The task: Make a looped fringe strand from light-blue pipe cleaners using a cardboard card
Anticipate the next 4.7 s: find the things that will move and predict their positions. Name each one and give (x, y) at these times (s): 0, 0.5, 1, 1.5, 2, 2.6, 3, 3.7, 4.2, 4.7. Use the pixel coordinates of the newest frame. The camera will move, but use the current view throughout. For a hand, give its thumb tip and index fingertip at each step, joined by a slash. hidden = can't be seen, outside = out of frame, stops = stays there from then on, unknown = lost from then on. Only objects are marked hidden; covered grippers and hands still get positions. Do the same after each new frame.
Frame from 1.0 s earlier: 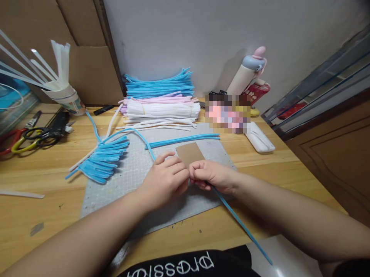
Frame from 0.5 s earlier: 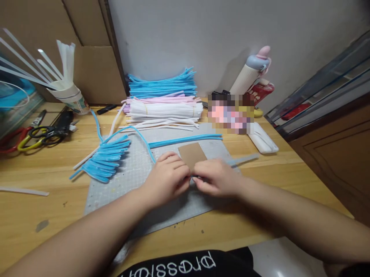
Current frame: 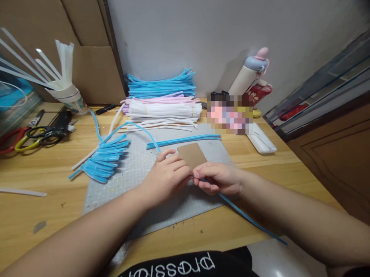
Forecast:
long light-blue pipe cleaner strand: (214, 190) (209, 175) (202, 176) (201, 183) (202, 179) (202, 180) (202, 180) (221, 179) (191, 151) (194, 142)
light-blue pipe cleaner: (185, 138) (185, 138) (185, 138) (185, 141) (197, 122) (192, 133) (197, 131) (274, 228) (209, 182) (212, 208)
light-blue pipe cleaner: (185, 141) (185, 141) (185, 141) (185, 142) (197, 124) (191, 137) (202, 169) stops
left hand: (190, 175)/(190, 177) (190, 180)/(188, 183) (186, 178)/(187, 176) (189, 178)/(192, 174) (189, 171)/(193, 170) (189, 172)/(193, 172) (188, 173)/(193, 172) (178, 158)/(191, 143) (170, 190)/(170, 177) (164, 186)/(167, 188)
right hand: (196, 177)/(196, 183) (196, 182)/(202, 187) (192, 145)/(190, 148) (181, 143)/(181, 144) (193, 126)/(191, 130) (187, 135)/(186, 137) (188, 131)/(187, 132) (226, 192)/(220, 196) (192, 135)/(188, 140) (182, 181)/(163, 170)

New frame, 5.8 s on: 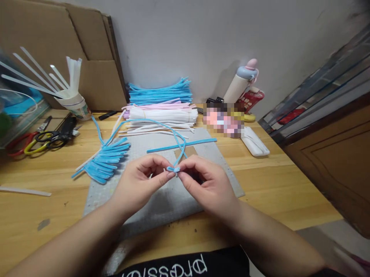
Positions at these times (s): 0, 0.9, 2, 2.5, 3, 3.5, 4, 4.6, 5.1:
light-blue pipe cleaner: (205, 189) (207, 193) (205, 196) (205, 198) (207, 211) (212, 187) (224, 220) (213, 193) (212, 220)
left hand: (174, 172)/(171, 170) (166, 184)/(173, 183) (167, 181)/(176, 181) (168, 182)/(170, 184) (164, 180)/(170, 180) (168, 181)/(171, 187) (169, 181)/(173, 183) (169, 183)/(171, 191) (172, 182)/(174, 185)
right hand: (180, 175)/(176, 174) (174, 177)/(176, 185) (175, 188)/(179, 185) (174, 188)/(181, 186) (174, 185)/(177, 191) (179, 184)/(186, 194) (180, 182)/(184, 190) (179, 193)/(190, 203) (179, 184)/(183, 195)

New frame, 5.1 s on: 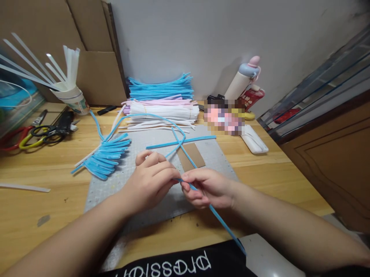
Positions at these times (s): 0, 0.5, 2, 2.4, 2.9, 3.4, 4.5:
light-blue pipe cleaner: (217, 214) (222, 221) (219, 217) (219, 209) (213, 199) (228, 222) (211, 185)
left hand: (176, 177)/(178, 180) (172, 177)/(178, 180) (176, 182)/(178, 186) (176, 189)/(174, 193) (175, 188)/(179, 187) (177, 183)/(180, 187) (169, 173)/(173, 177)
right hand: (183, 180)/(187, 190) (183, 179)/(184, 189) (182, 184)/(186, 190) (183, 196)/(193, 200) (183, 189)/(191, 194) (183, 187)/(187, 189) (188, 180)/(183, 181)

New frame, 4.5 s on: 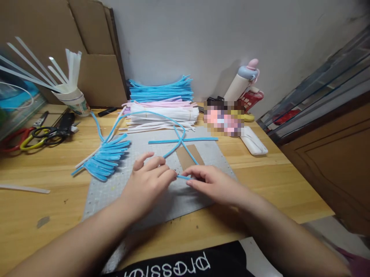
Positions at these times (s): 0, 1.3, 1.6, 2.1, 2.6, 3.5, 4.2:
long light-blue pipe cleaner strand: (181, 141) hidden (179, 178) (180, 180) (183, 180) (184, 183) (185, 186)
light-blue pipe cleaner: (211, 187) hidden (146, 170) (143, 171) (139, 163) (131, 179) (129, 193)
light-blue pipe cleaner: (195, 162) (231, 155) (201, 176) (201, 189) (201, 176) (200, 182) (200, 188)
right hand: (188, 181)/(183, 182) (216, 141)/(214, 137) (190, 154)/(181, 152) (183, 151)/(178, 153) (178, 135)/(178, 139) (176, 142)/(178, 142) (174, 148)/(178, 148)

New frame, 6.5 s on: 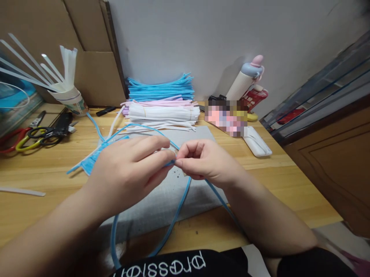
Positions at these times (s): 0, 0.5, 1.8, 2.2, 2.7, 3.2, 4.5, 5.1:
long light-blue pipe cleaner strand: (184, 197) (180, 199) (180, 211) stops
light-blue pipe cleaner: (117, 215) (108, 208) (110, 215) (109, 217) (113, 214) (113, 214) (128, 222) (112, 217)
light-blue pipe cleaner: (214, 190) (210, 193) (215, 198) (225, 217) (225, 217) (232, 229) (227, 168) (219, 190)
left hand: (165, 164)/(173, 160) (163, 166)/(169, 166) (174, 184)/(170, 190) (173, 183)/(171, 192) (178, 186)/(173, 191) (173, 182)/(178, 183) (182, 195)/(174, 202) (176, 189)/(172, 192)
right hand: (174, 166)/(180, 165) (173, 161)/(175, 173) (182, 174)/(184, 194) (180, 191)/(187, 196) (183, 182)/(183, 199) (185, 182)/(189, 191) (190, 191)/(197, 198) (190, 190)/(196, 198)

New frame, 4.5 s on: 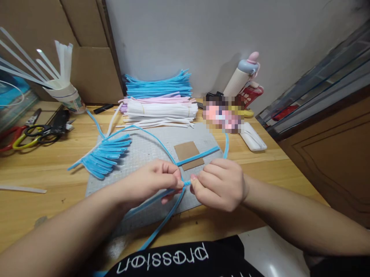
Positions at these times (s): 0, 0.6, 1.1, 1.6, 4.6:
light-blue looped fringe: (105, 156) (105, 156) (105, 156) (105, 156) (122, 172)
long light-blue pipe cleaner strand: (178, 202) (180, 200) (180, 200) (179, 201) (180, 137)
light-blue pipe cleaner: (133, 212) (118, 208) (118, 203) (118, 204) (209, 153)
light-blue pipe cleaner: (224, 160) (218, 180) (224, 216) (221, 217) (270, 170)
left hand: (183, 187)/(175, 193) (177, 181)/(173, 184) (175, 180)/(179, 179) (174, 181)/(178, 185) (129, 160)/(115, 168)
right hand: (190, 183)/(197, 190) (190, 182)/(196, 189) (185, 176)/(187, 188) (184, 178)/(187, 190) (180, 162)/(183, 148)

